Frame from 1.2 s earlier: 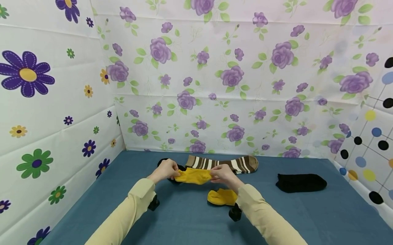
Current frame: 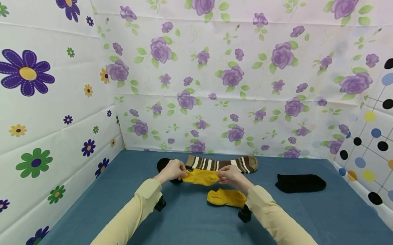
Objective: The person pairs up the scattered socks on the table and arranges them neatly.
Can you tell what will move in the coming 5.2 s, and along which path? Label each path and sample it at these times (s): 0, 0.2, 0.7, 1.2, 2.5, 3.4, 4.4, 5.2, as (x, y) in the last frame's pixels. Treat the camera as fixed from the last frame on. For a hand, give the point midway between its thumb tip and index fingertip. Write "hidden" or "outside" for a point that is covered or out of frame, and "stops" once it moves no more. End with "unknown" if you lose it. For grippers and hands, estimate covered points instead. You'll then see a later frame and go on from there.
yellow ankle sock: (201, 177) (202, 177) (206, 178) (210, 180) (222, 187) (227, 194) stops
left hand: (185, 173) (186, 174) (189, 174) (192, 175) (204, 182) (207, 189) (218, 188) (218, 199)
right hand: (215, 172) (216, 172) (220, 172) (223, 173) (234, 180) (239, 187) (231, 189) (232, 198)

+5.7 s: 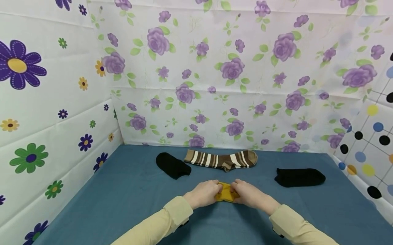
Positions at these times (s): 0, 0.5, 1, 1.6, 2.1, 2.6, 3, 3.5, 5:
yellow ankle sock: (227, 191) (226, 188) (225, 184) (224, 179) (223, 178) (223, 178) (224, 178) (227, 178) (221, 177)
yellow ankle sock: (227, 199) (226, 196) (225, 191) (224, 186) (223, 184) (223, 184) (224, 184) (227, 185) (222, 184)
left hand: (216, 193) (215, 190) (215, 184) (215, 178) (214, 178) (213, 180) (214, 180) (217, 175) (253, 180)
right hand: (230, 195) (229, 193) (228, 187) (227, 181) (226, 180) (226, 181) (227, 179) (234, 175) (278, 168)

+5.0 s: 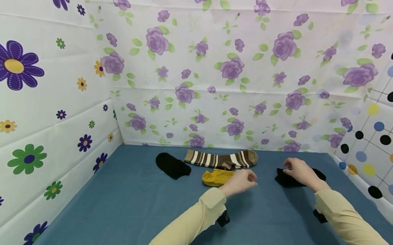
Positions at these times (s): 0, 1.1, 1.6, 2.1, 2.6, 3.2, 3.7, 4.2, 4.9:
black ankle sock: (295, 180) (297, 177) (299, 177) (299, 177) (300, 176) (297, 177) (293, 177) (292, 178) (286, 178)
left hand: (253, 180) (269, 178) (272, 176) (274, 176) (277, 178) (275, 178) (266, 171) (268, 174) (263, 172)
right hand: (278, 168) (301, 170) (307, 169) (309, 170) (310, 172) stops

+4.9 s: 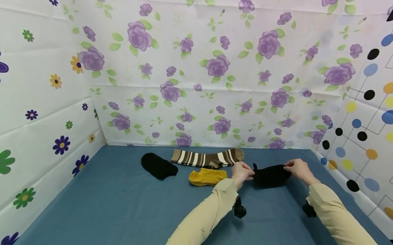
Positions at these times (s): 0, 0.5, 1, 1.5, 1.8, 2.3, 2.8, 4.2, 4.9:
black ankle sock: (271, 176) (265, 173) (261, 173) (255, 173) (250, 174) (246, 176) (238, 179) (219, 192) (211, 195)
left hand: (249, 171) (243, 168) (240, 167) (233, 167) (227, 168) (222, 170) (214, 173) (194, 184) (184, 187)
right hand: (280, 166) (274, 164) (270, 163) (264, 164) (260, 164) (257, 165) (251, 168) (236, 181) (230, 187)

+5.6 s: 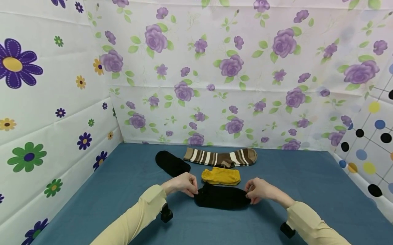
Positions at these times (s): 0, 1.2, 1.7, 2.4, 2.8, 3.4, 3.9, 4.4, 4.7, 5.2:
black ankle sock: (222, 197) (213, 198) stops
black ankle sock: (172, 164) (172, 164) (172, 164) (168, 162) (168, 164) (169, 168) (168, 172) (168, 171) (168, 172) (167, 174)
left hand: (195, 189) (183, 170) (187, 168) (186, 175) (180, 179) (171, 177) (161, 171) (162, 168) (163, 169) (158, 175)
right hand: (241, 192) (242, 188) (235, 181) (222, 175) (212, 175) (198, 176) (178, 183) (170, 189) (166, 194) (171, 185)

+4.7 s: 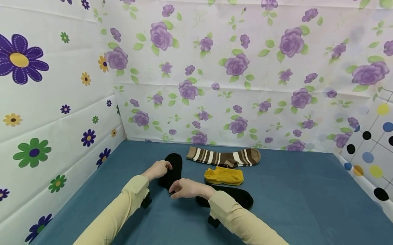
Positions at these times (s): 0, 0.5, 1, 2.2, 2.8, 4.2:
black ankle sock: (173, 171) (171, 173) (172, 174) (174, 182) (174, 183) (180, 172)
left hand: (166, 168) (161, 173) (160, 179) (161, 183) (158, 181) (164, 163)
right hand: (169, 193) (174, 184) (175, 182) (186, 164) (188, 166) (199, 161)

